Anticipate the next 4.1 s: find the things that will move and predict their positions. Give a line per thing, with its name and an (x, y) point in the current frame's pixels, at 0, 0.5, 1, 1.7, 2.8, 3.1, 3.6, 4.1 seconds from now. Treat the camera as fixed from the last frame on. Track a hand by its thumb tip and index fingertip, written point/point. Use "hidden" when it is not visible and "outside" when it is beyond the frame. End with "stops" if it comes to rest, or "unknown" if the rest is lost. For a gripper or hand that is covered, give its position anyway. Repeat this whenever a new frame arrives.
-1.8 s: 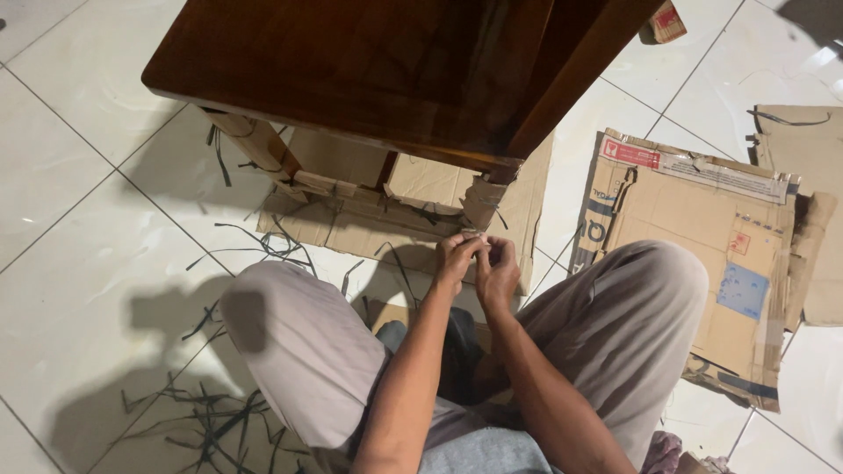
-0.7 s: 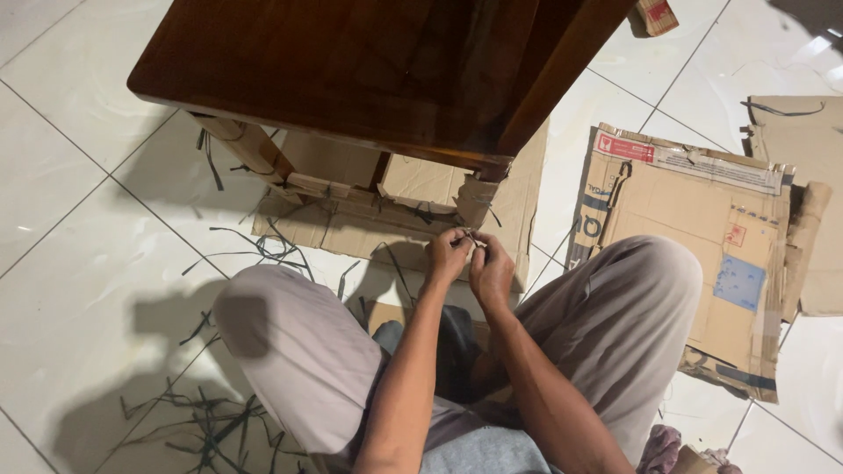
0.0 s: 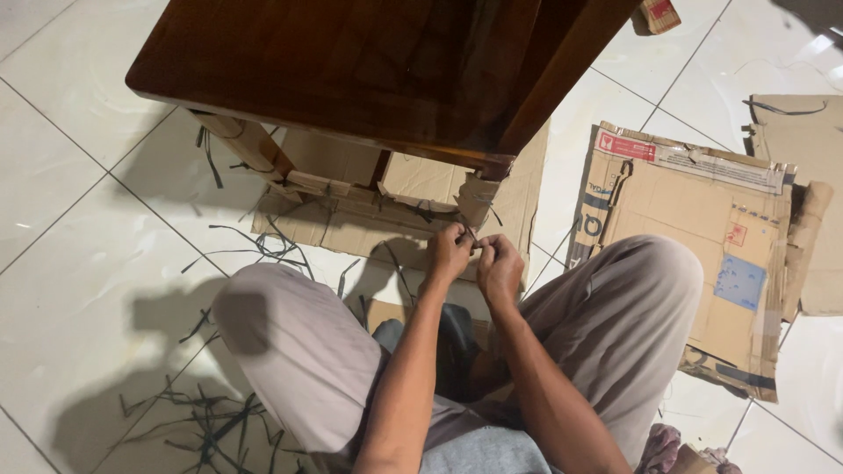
black tie string: (474, 240) (480, 237) (478, 234) (477, 234) (482, 224) stops
left hand: (471, 234)/(472, 240) (475, 242)/(476, 244) (475, 241)/(475, 242) (476, 241)/(475, 239) (479, 228)/(479, 224) (474, 239)/(477, 222) (474, 236)/(476, 234) (457, 231)/(461, 234)
right hand: (488, 248)/(479, 246) (497, 248)/(486, 241) (483, 241)/(483, 236) (477, 242)/(475, 232) (484, 227)/(485, 225) (479, 231)/(480, 227) (482, 234)/(484, 230) (497, 220)/(500, 218)

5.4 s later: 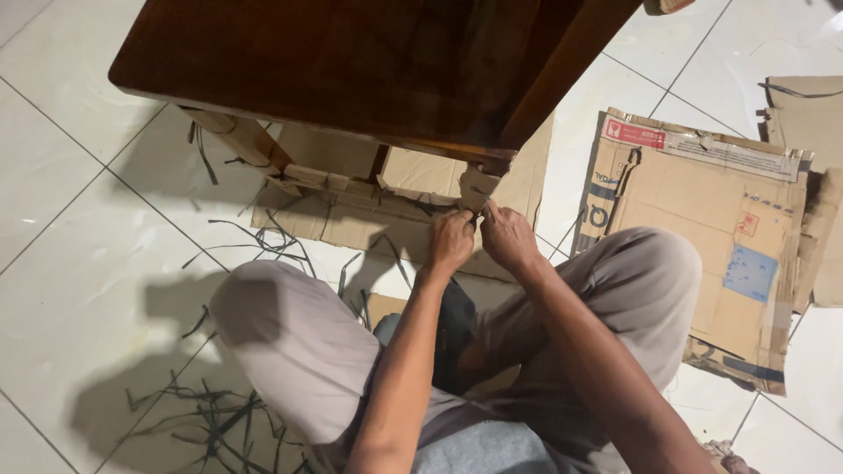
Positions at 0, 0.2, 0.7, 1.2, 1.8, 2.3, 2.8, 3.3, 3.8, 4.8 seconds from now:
left hand: (467, 225)/(475, 224) (467, 225)/(472, 226) (464, 218)/(472, 219) (465, 225)/(473, 228) (470, 230)/(478, 236) (474, 223)/(479, 218) (479, 221)/(479, 215) (479, 225)/(483, 220) (479, 235)/(481, 228) (457, 207)/(467, 209)
right hand: (491, 226)/(487, 212) (491, 226)/(486, 215) (479, 228)/(476, 222) (488, 222)/(483, 214) (491, 219)/(488, 211) (484, 221)/(484, 222) (476, 224)/(476, 230) (489, 221)/(489, 218) (478, 218)/(480, 216) (477, 217)/(478, 216)

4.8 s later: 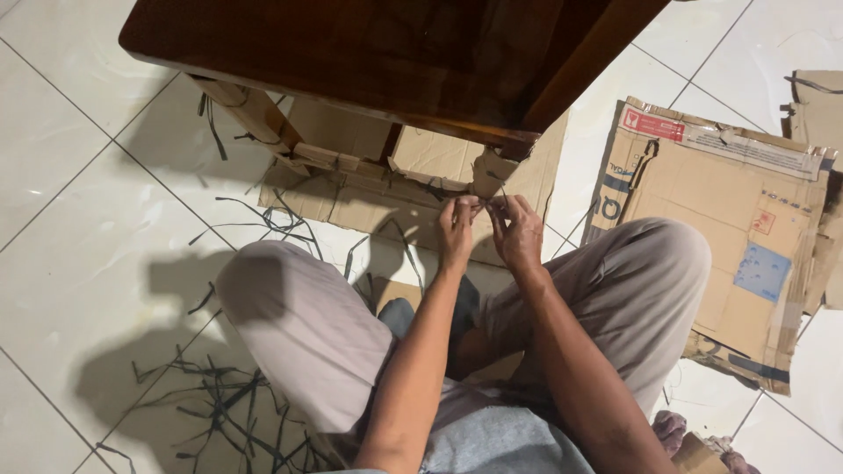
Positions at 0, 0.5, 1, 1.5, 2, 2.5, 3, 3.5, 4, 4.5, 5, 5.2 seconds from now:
left hand: (469, 197)/(479, 199) (484, 200)/(482, 201) (483, 202)/(485, 202) (482, 202)/(483, 203) (483, 200)/(483, 202) (483, 200)/(484, 203) (483, 203)/(484, 202) (483, 210)/(488, 203) (481, 202)/(484, 197) stops

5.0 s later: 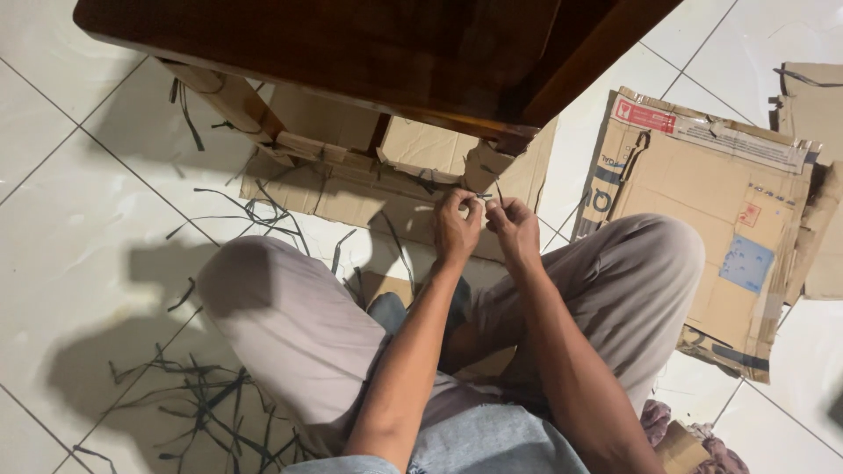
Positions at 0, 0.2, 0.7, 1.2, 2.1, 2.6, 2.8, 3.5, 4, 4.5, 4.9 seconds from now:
wooden chair: (377, 51) (377, 51) (377, 51) (377, 51) (377, 51) outside outside outside outside outside outside
left hand: (473, 203)/(473, 198) (474, 203)/(475, 199) (473, 202)/(473, 199) (471, 202)/(471, 199) (280, 79)/(275, 69) (125, 32)/(85, 19) (146, 49)/(113, 39) (314, 136)/(265, 147) (289, 161)/(271, 165) (282, 71)/(264, 57) (337, 43)/(312, 45)
right hand: (488, 203)/(492, 208) (487, 205)/(491, 214) (484, 209)/(485, 214) (489, 207)/(484, 214) (493, 150)/(595, 83) (507, 127)/(579, 94) (526, 119)/(613, 93) (628, 14)/outside (611, 29)/(655, 35) (516, 41)/(601, 27) outside

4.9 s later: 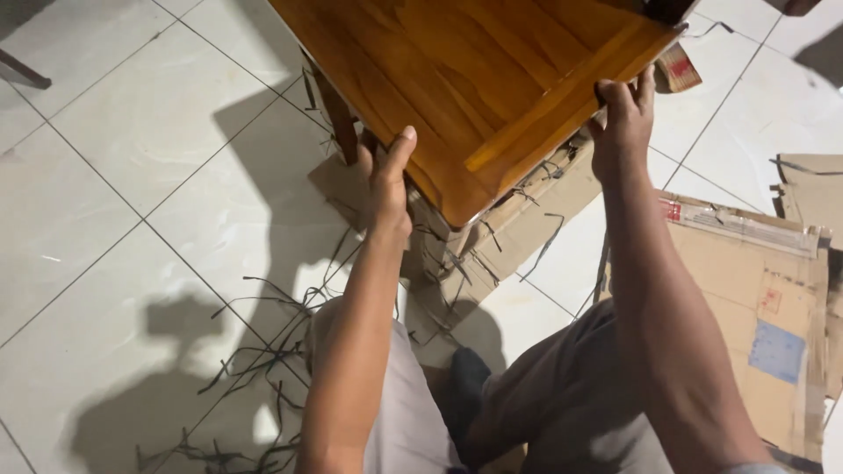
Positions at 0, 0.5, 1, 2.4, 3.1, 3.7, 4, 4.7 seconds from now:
wooden chair: (468, 53) (456, 71) (448, 65) (464, 90) stops
large printed cardboard sheet: (718, 327) (718, 327) (718, 327) (718, 327) (718, 327) (718, 327) (718, 327) (731, 348)
left hand: (409, 140)/(379, 133) (342, 91)/(334, 102) (366, 93)/(350, 103) (615, 347)/(601, 343) (562, 360)/(555, 348) (568, 387)/(554, 369) (569, 387)/(557, 372) (578, 356)/(569, 354)
right hand: (605, 91)/(639, 49) (508, 162)/(576, 146) (517, 153)/(581, 126) (612, 232)/(604, 218) (598, 397)/(609, 408) (588, 387)/(606, 398) (592, 391)/(601, 399) (595, 396)/(590, 403)

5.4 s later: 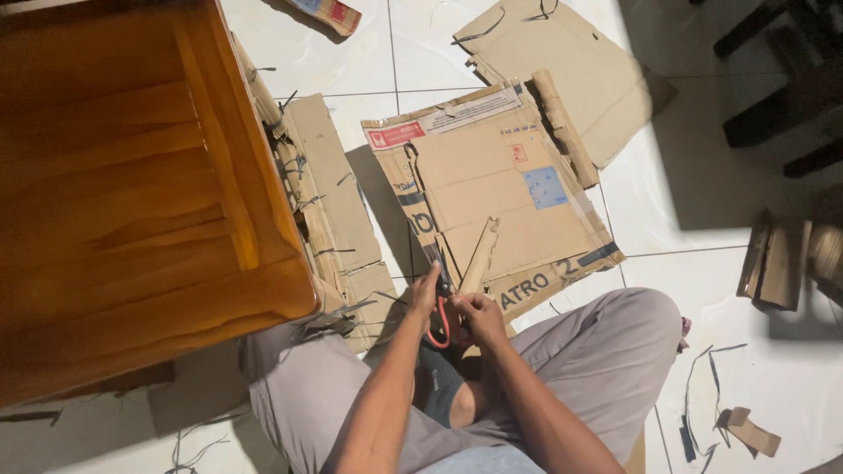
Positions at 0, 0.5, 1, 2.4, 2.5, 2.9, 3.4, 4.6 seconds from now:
large printed cardboard sheet: (490, 205) (489, 212) (471, 189) (619, 153) (606, 151) (507, 132) (585, 207) (444, 188)
red-handled scissors: (444, 300) (451, 294) (465, 290) hidden hidden (462, 305) hidden hidden
left hand: (437, 263)/(440, 282) (441, 267)/(435, 266) (414, 266)/(411, 257) (469, 287)/(483, 247) (472, 270)/(468, 237) (433, 258)/(429, 239) (445, 274)/(467, 256) (333, 417)/(282, 371)
right hand: (456, 300)/(459, 305) (467, 298)/(469, 300) (479, 290)/(478, 294) (488, 271)/(484, 268) (488, 279)/(488, 287) (473, 295)/(476, 292) (496, 314)/(507, 265) (524, 299)/(508, 283)

